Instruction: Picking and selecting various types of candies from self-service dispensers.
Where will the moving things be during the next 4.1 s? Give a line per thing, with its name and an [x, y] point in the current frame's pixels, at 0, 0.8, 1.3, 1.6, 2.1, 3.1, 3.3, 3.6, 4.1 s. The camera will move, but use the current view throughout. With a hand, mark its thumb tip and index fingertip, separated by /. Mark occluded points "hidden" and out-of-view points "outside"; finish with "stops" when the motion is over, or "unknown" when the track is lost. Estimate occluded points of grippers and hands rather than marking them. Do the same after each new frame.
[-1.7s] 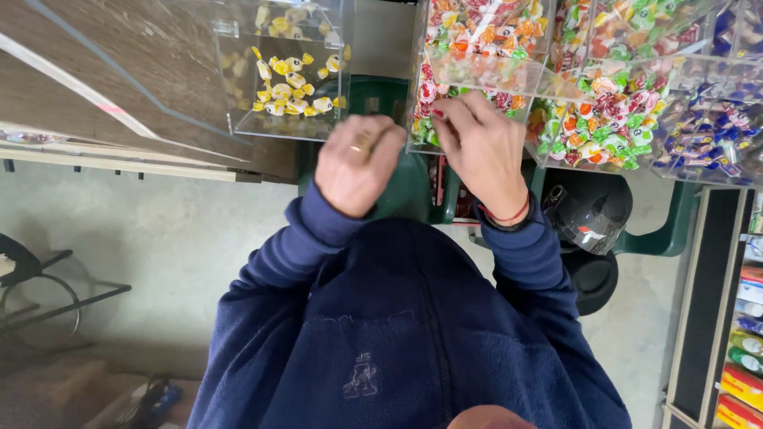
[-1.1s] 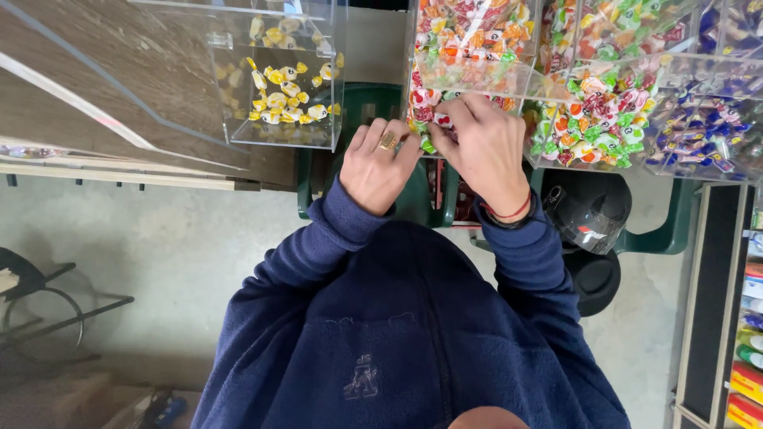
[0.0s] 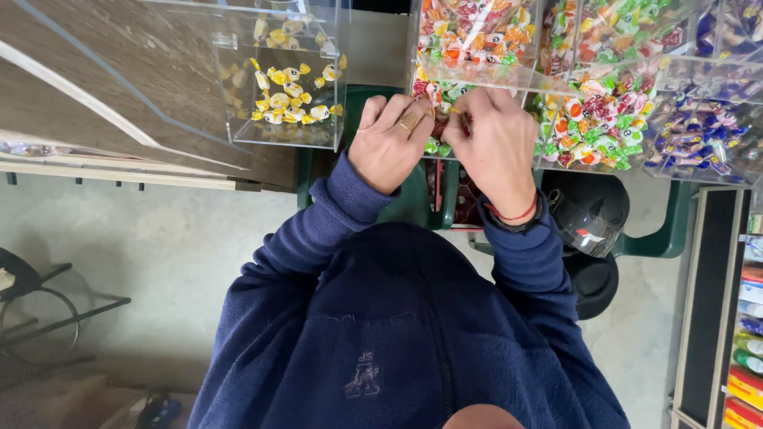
left hand: [422, 134]/[425, 116] [312, 123]/[303, 102] [317, 144]/[301, 102] [355, 174]/[351, 143] [370, 186]/[371, 164] [291, 98]/[277, 72] [285, 97]/[280, 77] [280, 93]/[280, 79] [284, 97]/[283, 82]
right hand: [454, 116]/[461, 111] [470, 158]/[471, 149] [441, 97]/[441, 81] [410, 95]/[419, 86] [428, 111]/[430, 107] [416, 91]/[418, 83] [431, 94]/[429, 90] [426, 100]/[416, 89] [425, 88]/[423, 86]

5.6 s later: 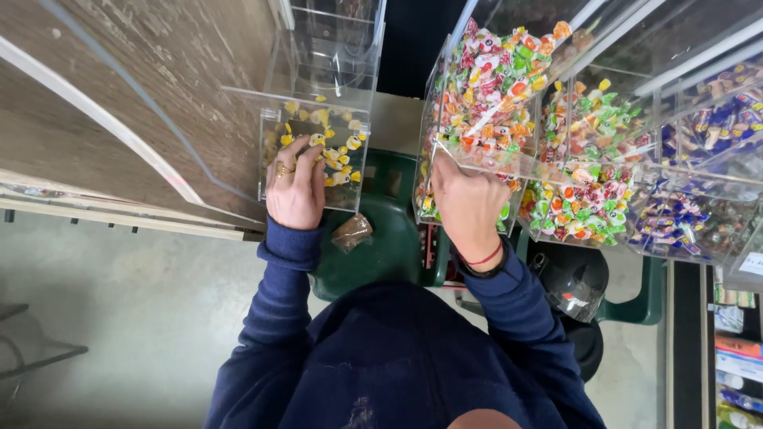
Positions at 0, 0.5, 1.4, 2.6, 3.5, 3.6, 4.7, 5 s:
yellow and white wrapped candy: hidden hidden hidden hidden [373, 202] [309, 164] hidden hidden
left hand: [319, 161]/[316, 147] [395, 224]/[391, 194] [316, 160]/[314, 149] [429, 243]/[443, 219] [372, 202]/[370, 188] [321, 169]/[314, 157] [429, 205]/[423, 202] [431, 193]/[422, 194]
right hand: [445, 164]/[444, 157] [475, 210]/[477, 206] [431, 199]/[432, 192] [437, 193]/[448, 186] [449, 224]/[456, 218] [463, 220]/[470, 216] [448, 219]/[448, 213] [448, 205]/[452, 198]

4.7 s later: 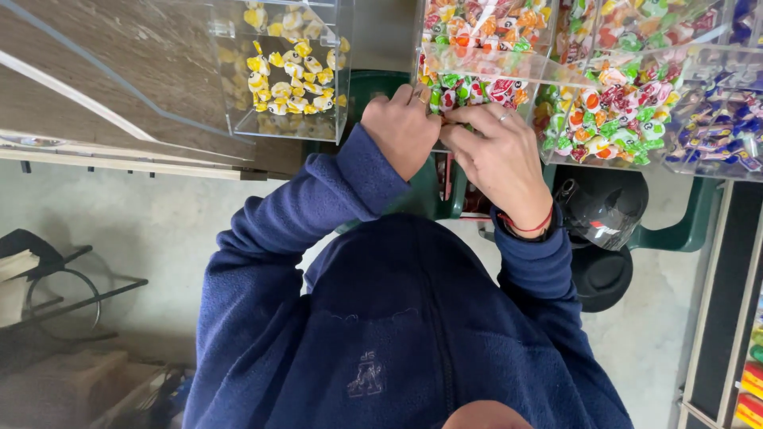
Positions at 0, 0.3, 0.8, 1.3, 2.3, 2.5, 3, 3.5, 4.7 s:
left hand: [430, 127]/[423, 124] [433, 113]/[424, 114] [329, 100]/[337, 88] [312, 114]/[321, 95] [291, 95]/[286, 90] [262, 82]/[260, 79] [409, 153]/[416, 137] [473, 147]/[495, 108] [470, 144]/[471, 112]
right hand: [450, 143]/[450, 136] [451, 125]/[454, 117] [445, 124]/[446, 118] [445, 114]/[445, 107] [441, 109]/[445, 104] [442, 109]/[447, 105] [461, 117]/[462, 105] [498, 139]/[505, 121] [513, 99]/[532, 80]

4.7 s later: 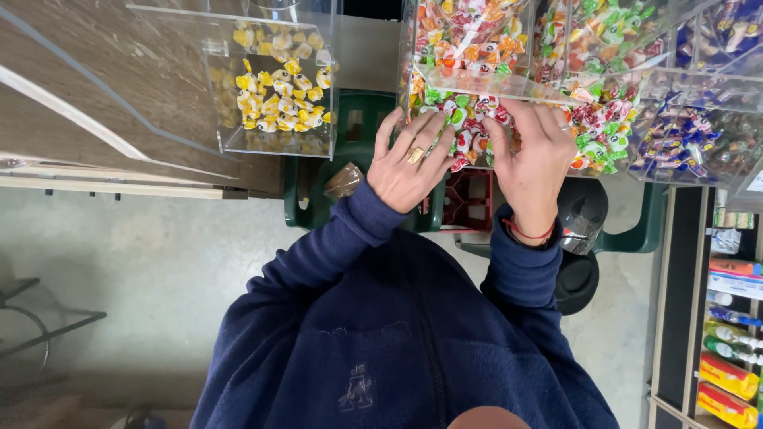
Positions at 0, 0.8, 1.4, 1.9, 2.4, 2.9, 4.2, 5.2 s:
yellow and white wrapped candy: hidden hidden hidden hidden [493, 138] [267, 115] hidden hidden
left hand: [448, 158]/[449, 129] [467, 169]/[455, 114] [465, 170]/[462, 127] [463, 167]/[454, 126] [472, 170]/[452, 125] [275, 125]/[274, 100] [429, 174]/[447, 154] [429, 150]/[445, 132]
right hand: [487, 117]/[503, 100] [467, 115]/[476, 96] [476, 115]/[477, 110] [473, 108]/[481, 103] [511, 143]/[514, 145] [427, 197]/[437, 175] [513, 170]/[517, 166] [457, 143]/[464, 119]

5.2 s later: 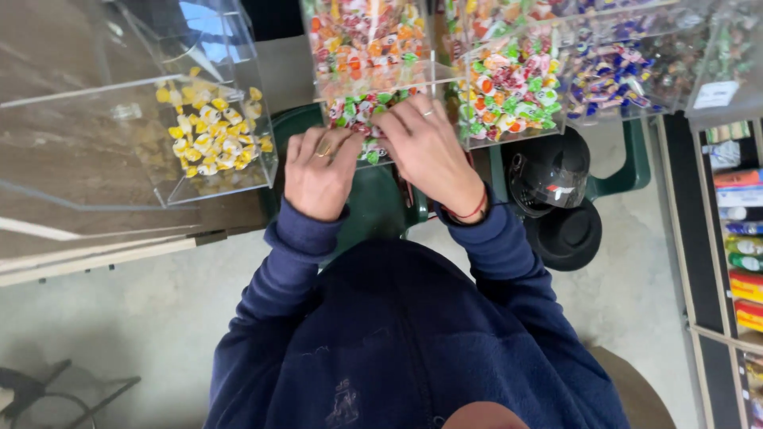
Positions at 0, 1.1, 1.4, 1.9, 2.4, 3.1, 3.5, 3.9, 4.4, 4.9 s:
red and white wrapped candy: hidden [665, 58] [635, 53] hidden hidden hidden [704, 71] [612, 96] hidden hidden
green and white wrapped candy: hidden hidden hidden hidden hidden hidden hidden hidden [546, 170] [589, 169]
left hand: [356, 155]/[364, 134] [349, 152]/[360, 135] [345, 157]/[356, 141] [345, 164]/[353, 149] [343, 160]/[353, 147] [345, 162]/[354, 151] [344, 163]/[354, 149] [355, 161]/[364, 148] [536, 176]/[519, 139] [549, 192]/[549, 174]
right hand: [382, 141]/[379, 117] [656, 69]/[679, 66] [644, 64]/[649, 52] [633, 66]/[637, 60] [685, 78]/[682, 69] [650, 61]/[648, 70] [691, 79]/[699, 80] [608, 104]/[617, 82] [601, 150]/[606, 138] [606, 167]/[615, 156]

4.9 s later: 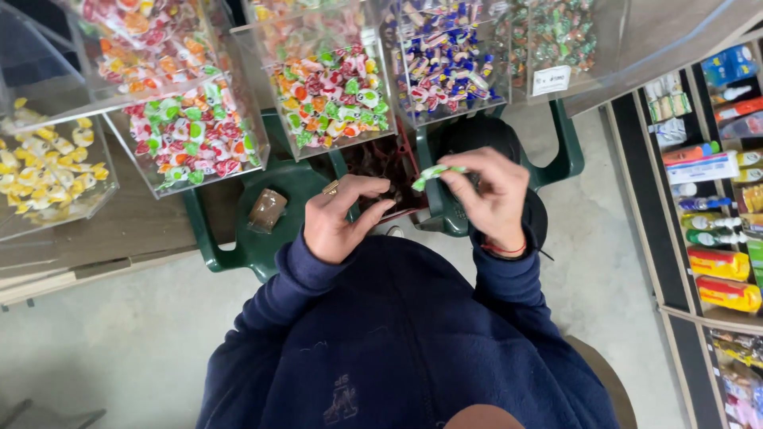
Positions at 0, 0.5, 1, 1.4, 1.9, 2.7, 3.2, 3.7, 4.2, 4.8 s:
green and white wrapped candy: [434, 174] [562, 118] [562, 40] hidden hidden hidden hidden hidden hidden hidden
green and white wrapped candy: hidden hidden hidden hidden hidden hidden [348, 227] [551, 98] hidden hidden
red and white wrapped candy: hidden hidden hidden hidden hidden hidden hidden hidden [379, 199] [398, 119]
left hand: [389, 202]/[382, 185] [402, 232]/[403, 215] [394, 239]/[393, 219] [375, 246]/[373, 226] [252, 251]/[246, 243] [152, 182]/[143, 159] [164, 177]/[171, 164] [133, 212]/[134, 205] [359, 214]/[355, 205] [321, 244]/[314, 232]
right hand: [450, 170]/[455, 159] [577, 105]/[583, 73] [568, 38]/[580, 25] [546, 72]/[565, 57] [347, 202]/[342, 199] [177, 154]/[175, 147] [344, 234]/[341, 217] [582, 107]/[581, 103] [455, 200]/[456, 183] [394, 128]/[402, 112]

